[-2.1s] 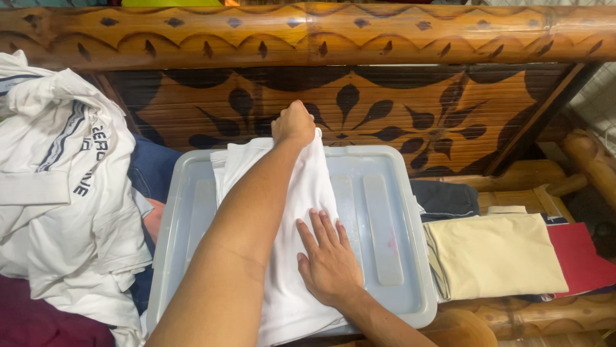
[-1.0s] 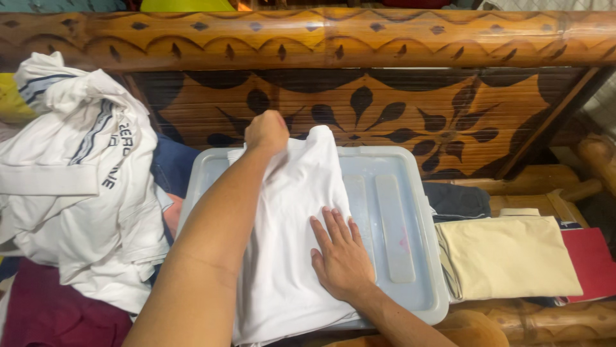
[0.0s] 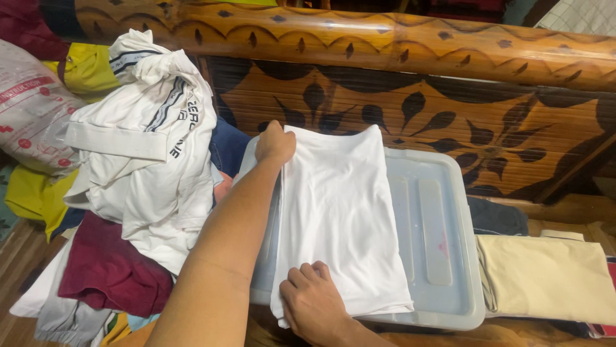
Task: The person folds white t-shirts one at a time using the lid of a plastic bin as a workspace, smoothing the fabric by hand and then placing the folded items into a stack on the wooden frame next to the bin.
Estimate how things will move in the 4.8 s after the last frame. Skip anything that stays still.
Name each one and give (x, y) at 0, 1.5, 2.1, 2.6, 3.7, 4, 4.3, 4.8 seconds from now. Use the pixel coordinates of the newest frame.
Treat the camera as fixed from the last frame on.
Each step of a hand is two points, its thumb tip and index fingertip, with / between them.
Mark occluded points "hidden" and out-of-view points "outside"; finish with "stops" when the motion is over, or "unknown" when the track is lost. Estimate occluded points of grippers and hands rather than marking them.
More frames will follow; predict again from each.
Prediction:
plain white t-shirt: (339, 222) (337, 222) (359, 230) (365, 239) (363, 245) (363, 239) (368, 245) (371, 219)
left hand: (288, 135)/(282, 132) (397, 233)/(379, 201) (417, 264)/(405, 226) (332, 277)/(327, 242) (299, 335)/(315, 279) (298, 318)/(320, 289) (290, 327)/(319, 302) (315, 196)/(317, 208)
right hand: (284, 304)/(289, 297) (406, 275)/(402, 260) (423, 304)/(412, 277) (420, 306)/(409, 282) (418, 330)/(400, 298) (413, 316)/(403, 300) (432, 326)/(424, 311) (441, 211)/(436, 226)

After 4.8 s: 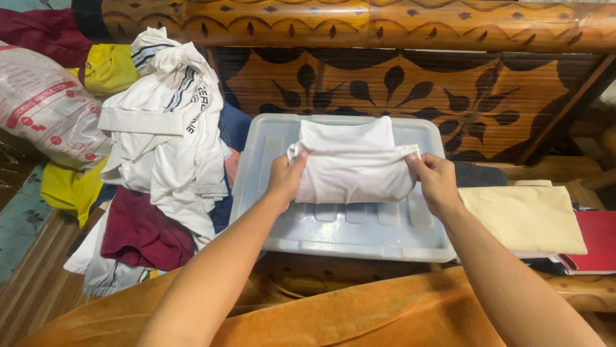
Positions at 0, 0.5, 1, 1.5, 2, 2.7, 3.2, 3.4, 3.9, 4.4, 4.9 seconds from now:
plain white t-shirt: (352, 169) (350, 151) (348, 145) (343, 139) (349, 145) (351, 144) (352, 145) (349, 143) (365, 155) (397, 167) (399, 167)
left hand: (305, 153)/(308, 165) (306, 119)/(308, 134) (307, 116)/(301, 127) (327, 141)/(332, 138) (349, 161)/(330, 129) (349, 157)/(326, 128) (345, 151)/(326, 127) (353, 162)/(345, 146) (335, 178)/(342, 185) (371, 186)/(363, 183) (385, 185)/(379, 184)
right hand: (409, 156)/(407, 170) (394, 123)/(397, 120) (386, 121)/(389, 120) (351, 146)/(349, 125) (358, 145)/(375, 119) (397, 175)/(414, 163) (391, 178)/(390, 167) (391, 168)/(384, 158) (406, 170)/(399, 161) (440, 188)/(460, 179) (426, 176)/(428, 167)

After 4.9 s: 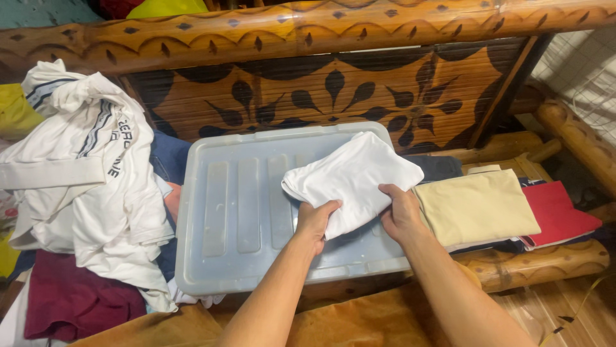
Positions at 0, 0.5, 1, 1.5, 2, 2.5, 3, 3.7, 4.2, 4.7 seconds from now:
plain white t-shirt: (352, 181) (382, 187) (479, 196) (588, 206) outside (573, 205) (569, 206) (571, 219) stops
left hand: (340, 202)/(336, 199) (372, 213)/(370, 203) (461, 220)/(451, 208) (581, 228)/(565, 213) outside/(597, 197) (606, 230)/(548, 204) (607, 248)/(572, 225) (530, 222)/(527, 204) (440, 197)/(437, 182) (350, 190)/(345, 173)
right hand: (382, 185)/(384, 173) (416, 189)/(401, 177) (524, 209)/(505, 185) outside outside (573, 229)/(583, 222) (553, 233)/(552, 233) (541, 205)/(546, 215) (449, 180)/(452, 180) (355, 185)/(360, 178)

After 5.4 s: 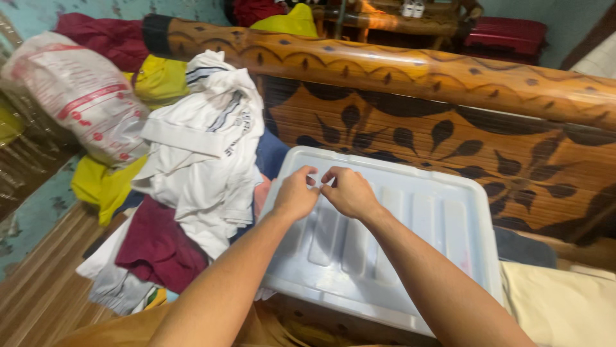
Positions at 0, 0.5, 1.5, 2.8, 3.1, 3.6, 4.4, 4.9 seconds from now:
white t-shirt with black lettering: (219, 183) (232, 173) (261, 165) (375, 243) (370, 246) (370, 251) (366, 257) (361, 258)
left hand: (317, 189)/(315, 171) (235, 173)/(231, 152) (232, 166)/(214, 135) (408, 281)/(383, 252) (416, 296)/(401, 264) (413, 304)/(401, 294) (411, 290)/(410, 296) (413, 298)/(412, 312)
right hand: (324, 189)/(326, 183) (245, 167)/(254, 160) (307, 123)/(307, 127) (423, 303)/(418, 298) (423, 298)/(415, 301) (433, 298)/(433, 273) (425, 310)/(412, 300) (424, 294)/(414, 293)

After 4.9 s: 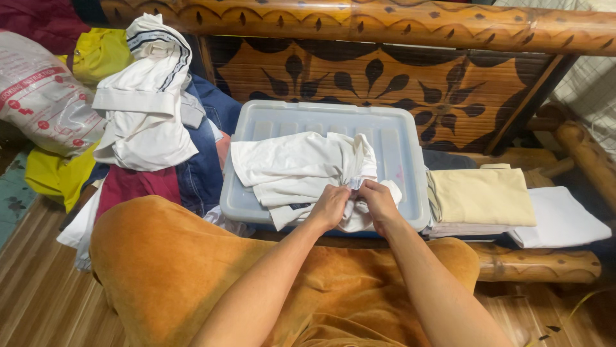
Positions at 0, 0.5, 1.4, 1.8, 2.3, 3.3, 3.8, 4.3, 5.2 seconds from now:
white t-shirt with black lettering: (310, 176) (308, 177) (329, 176) (339, 174) (332, 175) (337, 177) (348, 171) (340, 173) (347, 176)
left hand: (348, 188)/(350, 201) (351, 186)/(349, 192) (321, 155)/(328, 154) (349, 165)/(345, 166) (351, 149)/(367, 152) (334, 150)/(343, 149) (334, 134)/(355, 136) (352, 152)/(364, 150) (332, 163)/(347, 166)
right hand: (358, 188)/(352, 190) (354, 200)/(352, 201) (397, 173)/(396, 176) (440, 127)/(437, 127) (366, 182)/(379, 157) (375, 176)/(386, 143) (389, 161)/(402, 130) (369, 181)/(362, 150) (387, 147)/(390, 133)

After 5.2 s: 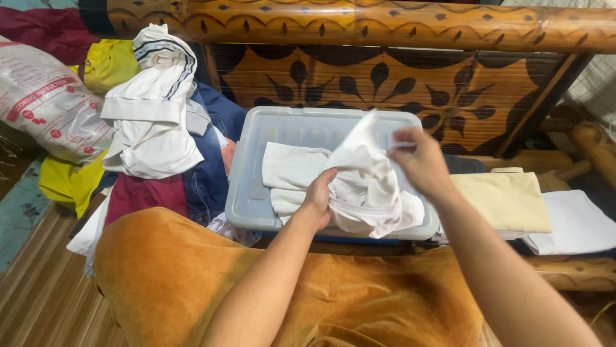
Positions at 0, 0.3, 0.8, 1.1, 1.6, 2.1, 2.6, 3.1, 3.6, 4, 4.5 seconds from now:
white t-shirt with black lettering: (351, 183) (341, 185) (338, 189) (349, 189) (378, 151) (354, 185) (355, 194) (369, 164) (360, 194) (362, 196) (366, 181)
left hand: (336, 170)/(351, 173) (321, 159)/(346, 157) (370, 189)/(364, 184) (354, 186)/(348, 178) (313, 163)/(318, 158) (331, 175)/(342, 170) (350, 185)/(348, 179) (310, 148)/(326, 148) (321, 159)/(348, 168) (354, 190)/(354, 186) (324, 166)/(321, 163)
right hand: (391, 154)/(393, 139) (378, 200)/(375, 175) (380, 186)/(373, 181) (389, 167)/(380, 163) (487, 88)/(476, 87) (389, 175)/(388, 162) (367, 195)/(365, 182) (452, 139)/(455, 134) (386, 188)/(383, 177) (369, 184)/(366, 179) (425, 136)/(424, 135)

